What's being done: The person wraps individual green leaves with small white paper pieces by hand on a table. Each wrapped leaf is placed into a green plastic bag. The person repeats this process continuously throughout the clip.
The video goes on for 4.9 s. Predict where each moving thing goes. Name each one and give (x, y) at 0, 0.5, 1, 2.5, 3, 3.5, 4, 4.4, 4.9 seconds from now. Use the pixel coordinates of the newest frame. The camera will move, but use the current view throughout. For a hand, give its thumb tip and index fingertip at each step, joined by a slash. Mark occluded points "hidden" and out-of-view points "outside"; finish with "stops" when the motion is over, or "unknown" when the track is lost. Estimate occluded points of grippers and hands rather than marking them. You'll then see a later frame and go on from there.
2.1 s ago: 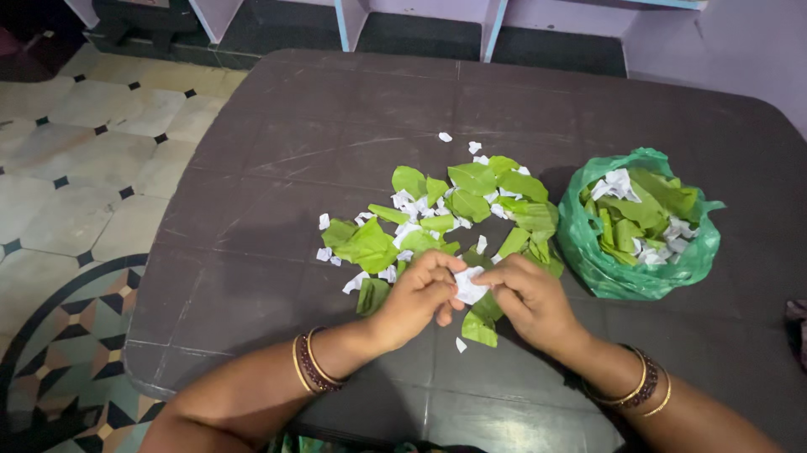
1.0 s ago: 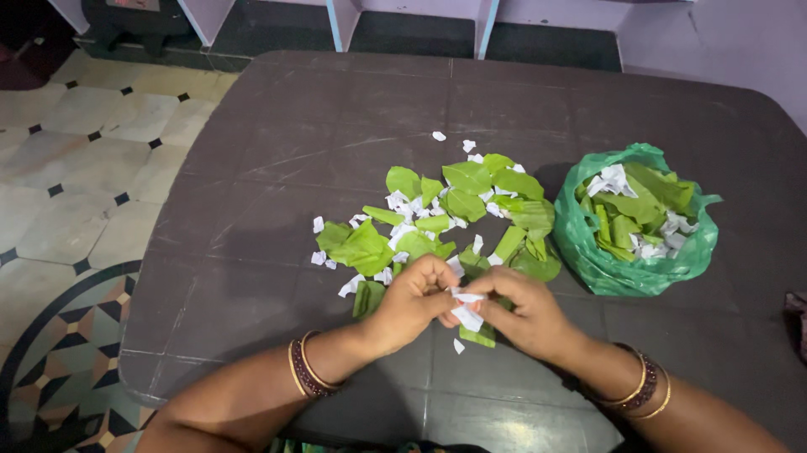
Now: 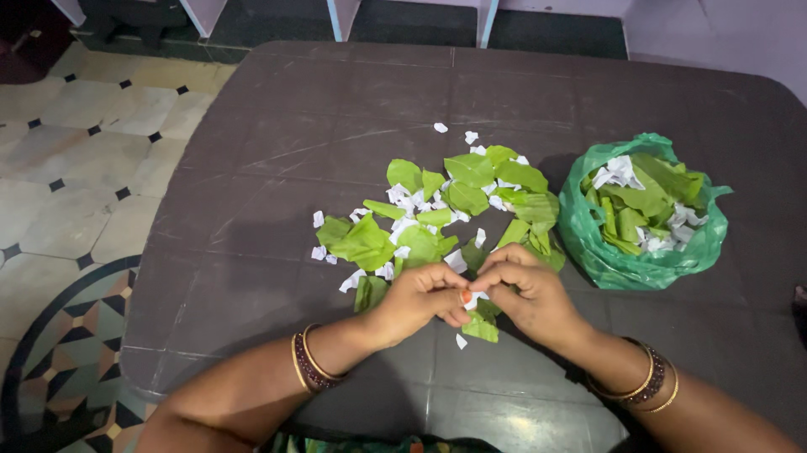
white paper scrap: (474, 298) (460, 288) (458, 290) hidden hidden hidden hidden hidden hidden
white paper scrap: (455, 260) (455, 260) (455, 260) (455, 260) (455, 260) (447, 249) (470, 291) (468, 295) (465, 288)
left hand: (461, 296)/(468, 291) (449, 279)/(451, 275) (456, 288)/(462, 284) (464, 326)/(477, 315) (390, 224)/(389, 218) (430, 251)/(428, 243) (457, 294)/(457, 286) (466, 304)/(454, 303) (465, 312)/(463, 278)
right hand: (487, 290)/(477, 286) (473, 309)/(454, 275) (475, 306)/(464, 294) (609, 207)/(600, 186) (516, 246)/(526, 242) (459, 300)/(452, 271) (480, 294)/(473, 280) (481, 296)/(479, 285) (486, 288)/(481, 277)

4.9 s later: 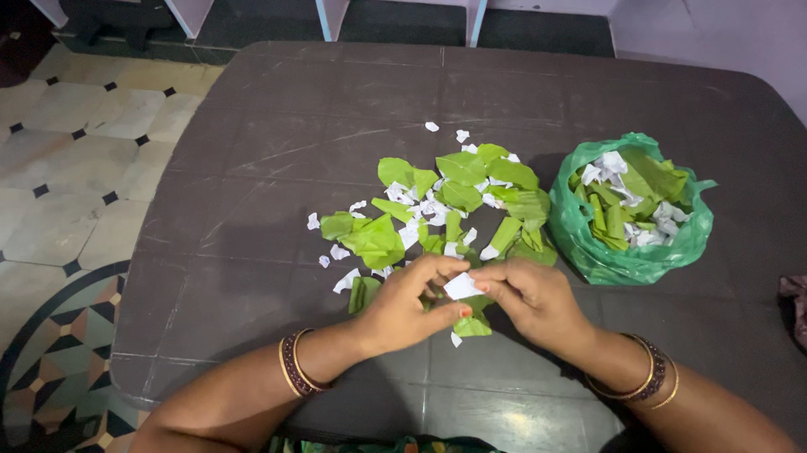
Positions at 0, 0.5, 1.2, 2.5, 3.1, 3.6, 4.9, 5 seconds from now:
left hand: (464, 310)/(461, 277) (458, 301)/(453, 296) (446, 290)/(461, 284) (464, 309)/(468, 296) (455, 298)/(459, 301) (466, 316)/(476, 285) (464, 312)/(473, 301) (464, 312)/(473, 301)
right hand: (484, 286)/(479, 276) (483, 293)/(478, 284) (479, 295)/(465, 277) (477, 292)/(470, 281) (475, 306)/(466, 285) (647, 181)/(647, 175) (491, 265)/(485, 251) (493, 264)/(484, 247)

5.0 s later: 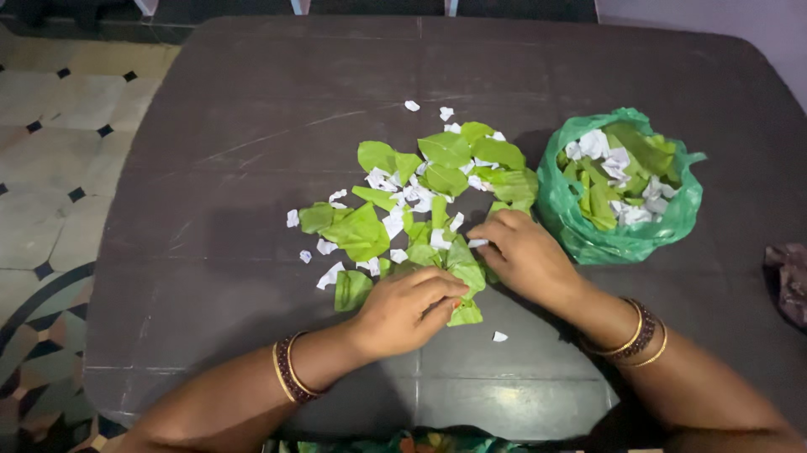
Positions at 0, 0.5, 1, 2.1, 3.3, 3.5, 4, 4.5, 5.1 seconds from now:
small white paper scrap: (478, 243) (451, 282) (449, 277) (502, 235) hidden hidden hidden hidden hidden
white paper scrap: (439, 239) (439, 239) (439, 239) (439, 239) (438, 252) (438, 254) (452, 260) (455, 272) (451, 286)
left hand: (454, 302)/(463, 291) (448, 290)/(443, 281) (451, 287)/(445, 288) (442, 295)/(451, 269) (419, 250)/(430, 219) (425, 257)/(433, 226) (448, 277)/(451, 244) (439, 272)/(444, 274) (445, 289)/(442, 281)
right hand: (482, 250)/(472, 234) (457, 289)/(460, 281) (464, 283)/(464, 275) (526, 243)/(518, 234) (457, 260)/(427, 241) (452, 258)/(438, 244) (461, 274)/(464, 267) (458, 281)/(459, 268) (449, 305)/(463, 295)

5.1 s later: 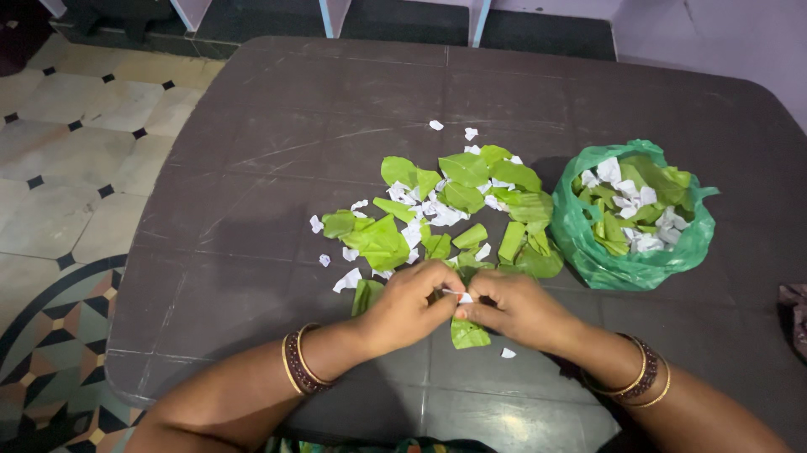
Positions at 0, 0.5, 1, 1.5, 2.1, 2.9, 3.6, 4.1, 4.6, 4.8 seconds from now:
white paper scrap: (463, 297) (461, 303) (460, 298) (468, 300) (458, 311) (466, 314) (479, 301) (474, 288) (650, 179) (649, 176)
left hand: (459, 297)/(456, 289) (460, 309)/(464, 297) (452, 293)/(445, 286) (455, 307)/(454, 293) (460, 319)/(457, 280) (468, 320)/(465, 304) (463, 300)/(447, 288) (463, 303)/(462, 288) (465, 311)/(464, 302) (470, 323)/(471, 315)
right hand: (462, 314)/(475, 306) (464, 321)/(475, 314) (467, 316)/(480, 307) (471, 312)/(472, 296) (470, 324)/(477, 313) (470, 315)/(471, 282) (481, 291)/(476, 286) (481, 290)/(472, 270) (687, 184)/(672, 189) (681, 172)/(666, 167)

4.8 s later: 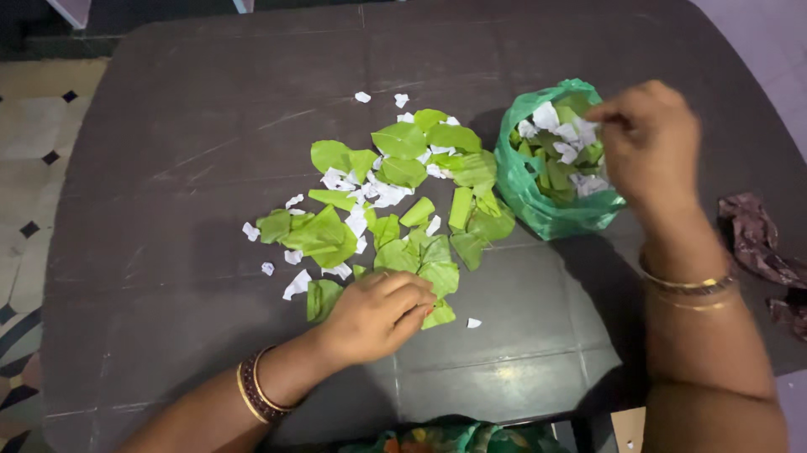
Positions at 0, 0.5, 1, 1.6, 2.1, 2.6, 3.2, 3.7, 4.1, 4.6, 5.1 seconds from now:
white paper scrap: (357, 220) (357, 220) (358, 220) (361, 226) (420, 272) (416, 271) (412, 276) (422, 274) (421, 276) (414, 284) (598, 135)
left hand: (429, 312)/(428, 304) (418, 298)/(417, 293) (362, 237)/(354, 230) (353, 251)/(353, 240) (410, 284)/(405, 276) (411, 282)/(401, 266) (407, 276)/(399, 251) (413, 287)/(403, 258) (420, 284)/(421, 278) (417, 288)/(407, 280) (410, 281)/(409, 265)
right hand: (615, 121)/(600, 118) (557, 152)/(554, 135) (426, 298)/(416, 285) (420, 291)/(413, 284) (430, 273)/(438, 265) (435, 270)/(440, 266) (426, 288)/(424, 275) (433, 274)/(419, 265) (432, 277)/(420, 264) (424, 286)/(422, 280) (607, 138)/(616, 135)

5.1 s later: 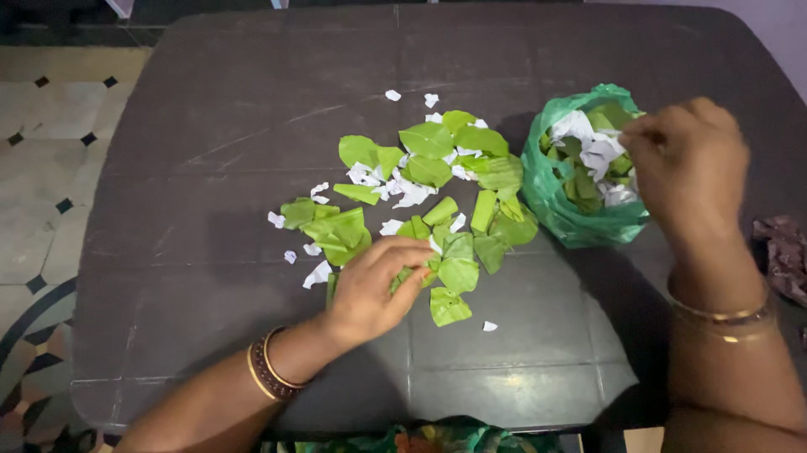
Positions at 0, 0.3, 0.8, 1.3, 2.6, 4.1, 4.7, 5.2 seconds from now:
small white paper scrap: hidden hidden hidden hidden hidden (406, 236) (428, 264) (419, 274)
left hand: (424, 274)/(424, 257) (398, 239)/(405, 229) (422, 273)/(431, 265) (428, 281)/(440, 254) (449, 330)/(470, 286) (395, 242)/(400, 232) (424, 266)/(414, 258) (418, 271)/(415, 260)
right hand: (632, 140)/(641, 137) (583, 156)/(584, 155) (469, 239)/(464, 224) (456, 242)/(460, 234) (534, 213)/(538, 206) (452, 241)/(450, 227) (441, 266)/(432, 252) (436, 292)/(430, 273)

